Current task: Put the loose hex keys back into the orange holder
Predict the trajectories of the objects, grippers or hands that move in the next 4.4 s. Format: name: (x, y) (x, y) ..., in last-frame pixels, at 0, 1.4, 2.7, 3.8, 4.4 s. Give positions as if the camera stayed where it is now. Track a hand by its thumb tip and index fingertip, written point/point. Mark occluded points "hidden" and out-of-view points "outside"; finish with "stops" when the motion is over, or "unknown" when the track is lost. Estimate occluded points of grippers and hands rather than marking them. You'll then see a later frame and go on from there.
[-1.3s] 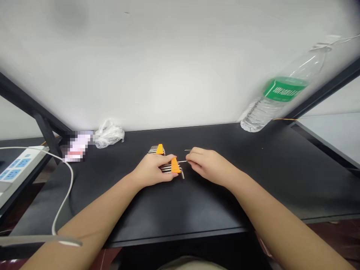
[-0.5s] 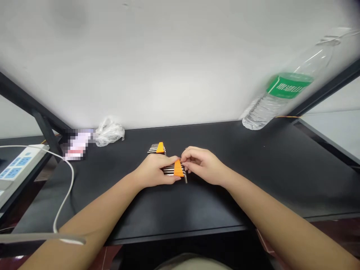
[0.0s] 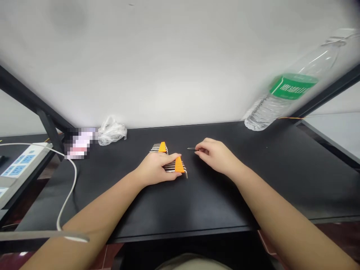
thin silver hex key: (192, 149) (185, 161) (184, 164) hidden hidden
tiny silver hex key: hidden (196, 147) (196, 147) (186, 159) (186, 160)
left hand: (178, 174)/(181, 158) (178, 173)/(181, 157) (181, 177)/(182, 165) (178, 174)/(181, 159) (179, 175)/(181, 159)
right hand: (197, 153)/(195, 153) (194, 164)/(193, 167) (189, 167)/(184, 168) (196, 163)/(195, 166) (196, 163)/(195, 168)

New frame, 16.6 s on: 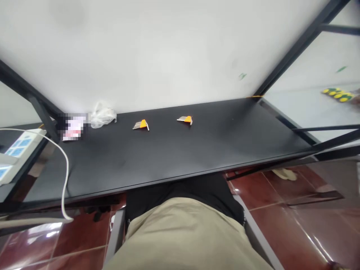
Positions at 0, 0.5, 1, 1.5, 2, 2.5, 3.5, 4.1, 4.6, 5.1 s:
bunch of small hex keys: hidden hidden hidden hidden hidden hidden hidden (139, 106) (140, 106) (146, 112)

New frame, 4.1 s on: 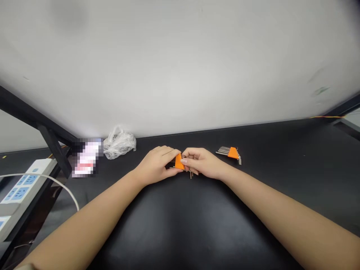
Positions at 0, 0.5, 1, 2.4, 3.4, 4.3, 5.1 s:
orange hex key holder: (179, 162) (176, 161) (168, 154) (170, 155) (170, 155) (169, 158) (175, 163)
largest silver hex key: (189, 172) (189, 172) (189, 172) (189, 172) (189, 172) (187, 165) (174, 171)
left hand: (180, 168)/(182, 157) (177, 168)/(177, 157) (172, 161)/(171, 150) (173, 163)/(172, 151) (173, 163)/(173, 151) (171, 165)/(170, 157) (177, 170)/(177, 159)
right hand: (182, 160)/(185, 164) (185, 157)/(191, 167) (191, 155)/(199, 166) (197, 161)/(195, 165) (190, 174)/(187, 168) (198, 163)/(195, 167) (182, 166)/(182, 163)

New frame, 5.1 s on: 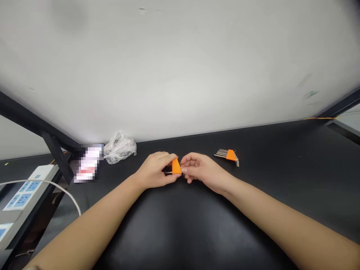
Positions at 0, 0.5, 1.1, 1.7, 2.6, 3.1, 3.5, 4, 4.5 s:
large silver hex key: (184, 172) (184, 172) (188, 169) (183, 166) (169, 170) (169, 170) hidden hidden hidden
right hand: (183, 169)/(182, 166) (198, 166)/(197, 169) (199, 169)/(199, 172) (196, 167)/(190, 171) (198, 164)/(197, 168) (202, 169)/(201, 171) (195, 165)/(192, 168) (189, 176)/(179, 172) (198, 163)/(195, 164)

